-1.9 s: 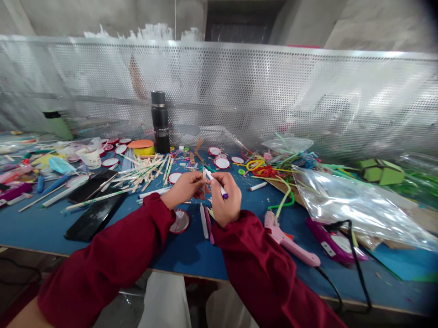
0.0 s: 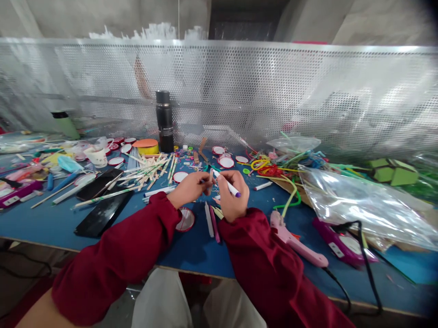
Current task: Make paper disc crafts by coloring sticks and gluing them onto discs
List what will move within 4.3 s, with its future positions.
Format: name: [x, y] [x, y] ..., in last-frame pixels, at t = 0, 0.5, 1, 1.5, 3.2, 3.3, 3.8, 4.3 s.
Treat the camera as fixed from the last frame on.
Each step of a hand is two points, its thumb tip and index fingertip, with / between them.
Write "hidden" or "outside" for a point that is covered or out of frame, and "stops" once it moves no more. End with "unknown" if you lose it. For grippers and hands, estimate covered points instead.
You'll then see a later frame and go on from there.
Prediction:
small wooden craft stick: [211, 176] [211, 176] [209, 173] [208, 174] [207, 173] [205, 172] [200, 177] [202, 158]
left hand: [213, 184]/[211, 188] [213, 184]/[211, 188] [215, 178]/[207, 180] [207, 183]/[204, 179] [189, 164]/[186, 168] [204, 174]/[201, 180] [208, 178]/[204, 187] [207, 155]/[205, 164]
right hand: [221, 176]/[220, 178] [220, 176]/[218, 179] [214, 180]/[215, 175] [213, 182]/[216, 176] [212, 182]/[216, 176] [210, 182]/[214, 176] [224, 176]/[212, 175] [222, 177]/[219, 172]

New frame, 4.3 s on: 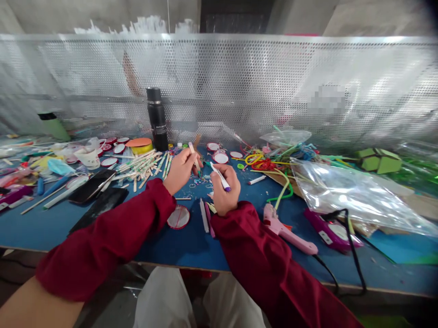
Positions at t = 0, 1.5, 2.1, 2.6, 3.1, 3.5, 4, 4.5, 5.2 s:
white marker with purple end: [220, 176] [207, 164] [205, 168] stops
small wooden craft stick: [194, 155] [190, 159] [192, 162] stops
left hand: [198, 152]/[198, 160] [197, 161]/[196, 169] [199, 163]/[198, 169] stops
right hand: [214, 173]/[212, 168] [201, 160]/[201, 159] [200, 162]/[199, 163] stops

